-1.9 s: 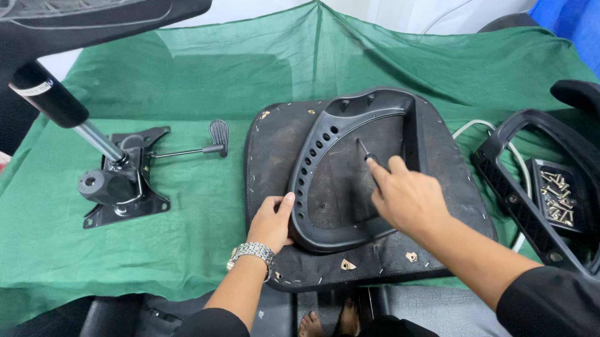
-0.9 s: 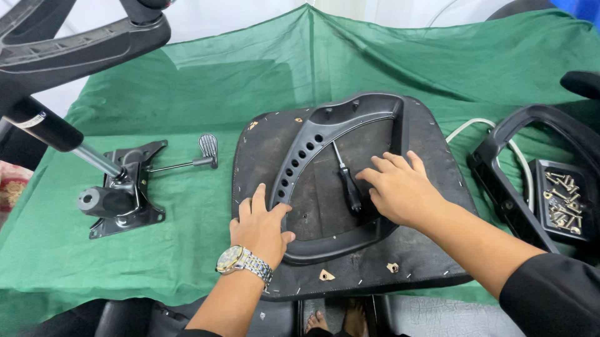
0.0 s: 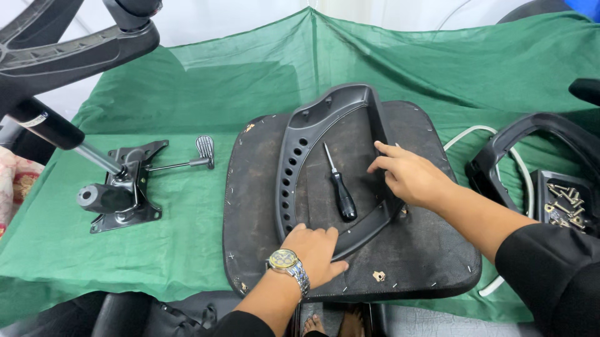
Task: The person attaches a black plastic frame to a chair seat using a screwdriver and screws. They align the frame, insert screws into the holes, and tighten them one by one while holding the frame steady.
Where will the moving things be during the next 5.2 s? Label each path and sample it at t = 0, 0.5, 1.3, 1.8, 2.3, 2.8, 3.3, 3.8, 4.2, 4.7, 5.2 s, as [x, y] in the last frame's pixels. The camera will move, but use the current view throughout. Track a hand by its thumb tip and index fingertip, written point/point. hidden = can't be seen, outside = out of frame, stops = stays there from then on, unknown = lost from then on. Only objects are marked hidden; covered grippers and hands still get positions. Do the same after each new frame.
small metal screw: hidden hidden hidden hidden hidden hidden hidden hidden [556, 187] [405, 194] hidden
left hand: [347, 268]/[329, 242] [358, 263]/[337, 245] [366, 243]/[335, 244] [369, 254]/[327, 250] [391, 220]/[369, 212] [402, 219]/[390, 209] [403, 221]/[391, 203] [402, 223]/[391, 205] [373, 212]/[367, 208] [342, 199]/[343, 202] [341, 269]/[331, 240]
right hand: [390, 174]/[372, 168] [339, 208]/[336, 187] [364, 208]/[343, 187] [369, 211]/[351, 186] [403, 224]/[391, 204] [592, 186]/[586, 182] [556, 186]/[557, 179] [546, 181]/[551, 182] [559, 184]/[567, 185] [411, 196]/[412, 193] [355, 242]/[356, 239]

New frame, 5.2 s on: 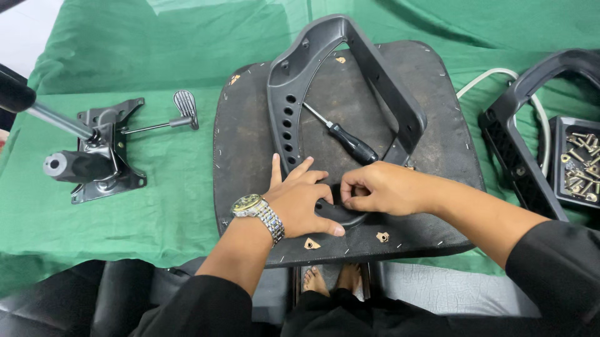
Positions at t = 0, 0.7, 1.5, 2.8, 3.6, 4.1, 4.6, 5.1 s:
black-handled screwdriver: [339, 133] [339, 133] [339, 133] [339, 136] [338, 147] [359, 155] [347, 164] [338, 174]
left hand: [337, 236]/[326, 207] [340, 234]/[326, 212] [331, 222]/[319, 211] [330, 218]/[330, 212] [331, 211]/[331, 206] [326, 210]/[331, 207] [316, 203]/[326, 205] [324, 212]/[327, 202]
right hand: [352, 208]/[353, 205] [336, 214]/[340, 210] [332, 215]/[335, 209] [359, 178]/[345, 158] [331, 150]/[331, 114] [358, 142]/[360, 102] [344, 158]/[342, 118] [338, 180]/[322, 145]

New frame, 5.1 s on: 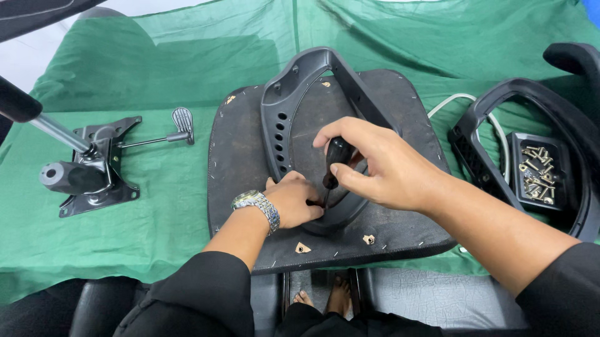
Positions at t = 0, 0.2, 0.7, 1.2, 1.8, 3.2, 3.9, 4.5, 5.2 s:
right hand: [335, 172]/[321, 141] [347, 156]/[338, 127] [344, 156]/[337, 129] [345, 158]/[336, 131] [340, 162]/[329, 133] [320, 160]/[317, 146] [316, 154]/[329, 148] [322, 152]/[320, 147] [332, 175]/[310, 159]

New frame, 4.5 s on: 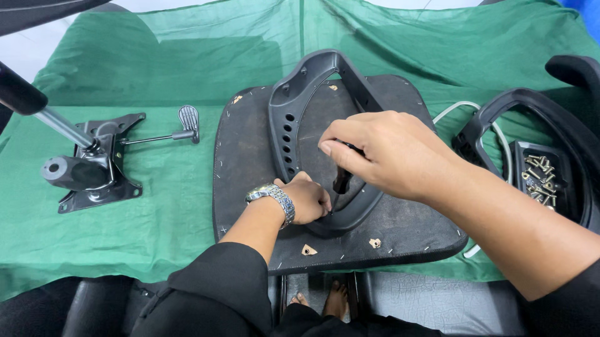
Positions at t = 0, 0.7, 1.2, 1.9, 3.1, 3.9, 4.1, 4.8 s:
right hand: [335, 151]/[332, 147] [346, 175]/[322, 158] [346, 178]/[346, 155] [345, 180]/[334, 154] [342, 183]/[322, 157] [327, 178]/[338, 160] [339, 182]/[324, 154] [333, 175]/[329, 161]

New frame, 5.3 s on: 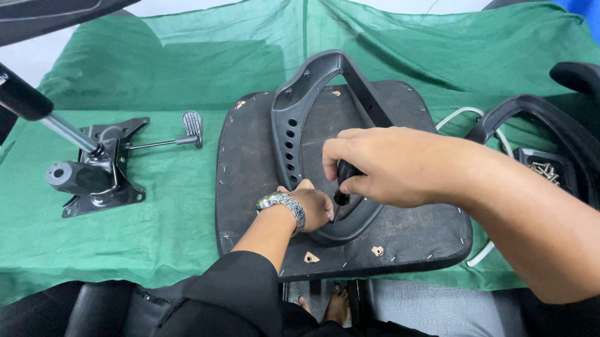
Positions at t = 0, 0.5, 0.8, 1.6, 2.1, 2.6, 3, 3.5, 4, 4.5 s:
black-handled screwdriver: [342, 193] [339, 196] [338, 198] [339, 196] [333, 204] [337, 200] [334, 203] [359, 167] [348, 156] [336, 153]
left hand: [328, 218]/[332, 222] [325, 214]/[320, 218] [323, 227]/[321, 226] [321, 223]/[316, 225] [325, 227]/[319, 224] [336, 234]/[324, 223] [341, 254]/[326, 222] [344, 251]/[328, 221] [330, 224]/[332, 227] [328, 220]/[326, 223]
right hand: [339, 197]/[333, 178] [326, 200]/[315, 175] [322, 192]/[337, 176] [330, 202]/[312, 169] [320, 200]/[309, 170] [328, 194]/[319, 176] [324, 198]/[306, 178] [357, 145]/[364, 132] [366, 188]/[350, 168] [354, 197]/[341, 172]

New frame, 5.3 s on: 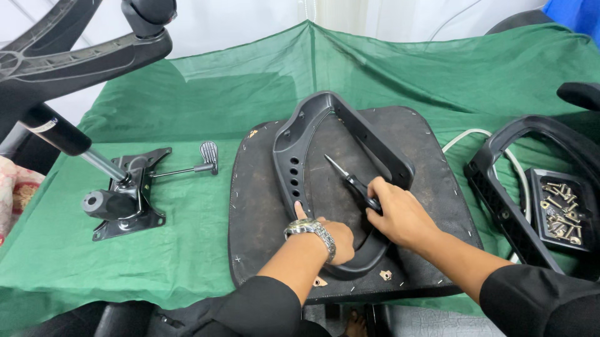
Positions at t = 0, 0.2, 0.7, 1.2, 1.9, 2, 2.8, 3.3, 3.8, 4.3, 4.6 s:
black plastic armrest frame with a row of holes: [293, 155] [294, 153] [285, 178] [278, 195] [253, 200] [255, 200] [255, 200] [254, 202] [262, 198] stops
black-handled screwdriver: [352, 182] [355, 181] [360, 173] [382, 182] [398, 171] [394, 173] [380, 146] [363, 136] [363, 127] stops
left hand: [340, 248]/[338, 251] [355, 261]/[328, 247] [394, 262]/[349, 262] [393, 265]/[359, 267] [375, 212]/[370, 211] [375, 214]/[369, 213] [390, 223]/[360, 186] [391, 222]/[353, 186] [371, 193]/[344, 158] [356, 186]/[353, 159] [357, 185]/[354, 160]
right hand: [370, 211]/[375, 194] [377, 193]/[368, 177] [372, 192]/[375, 188] [399, 189]/[402, 175] [391, 151]/[406, 137] [384, 156]/[398, 141] [376, 133]/[385, 120] [360, 128]/[366, 112] [359, 118]/[359, 105] [361, 115]/[355, 106] [366, 121]/[355, 113]

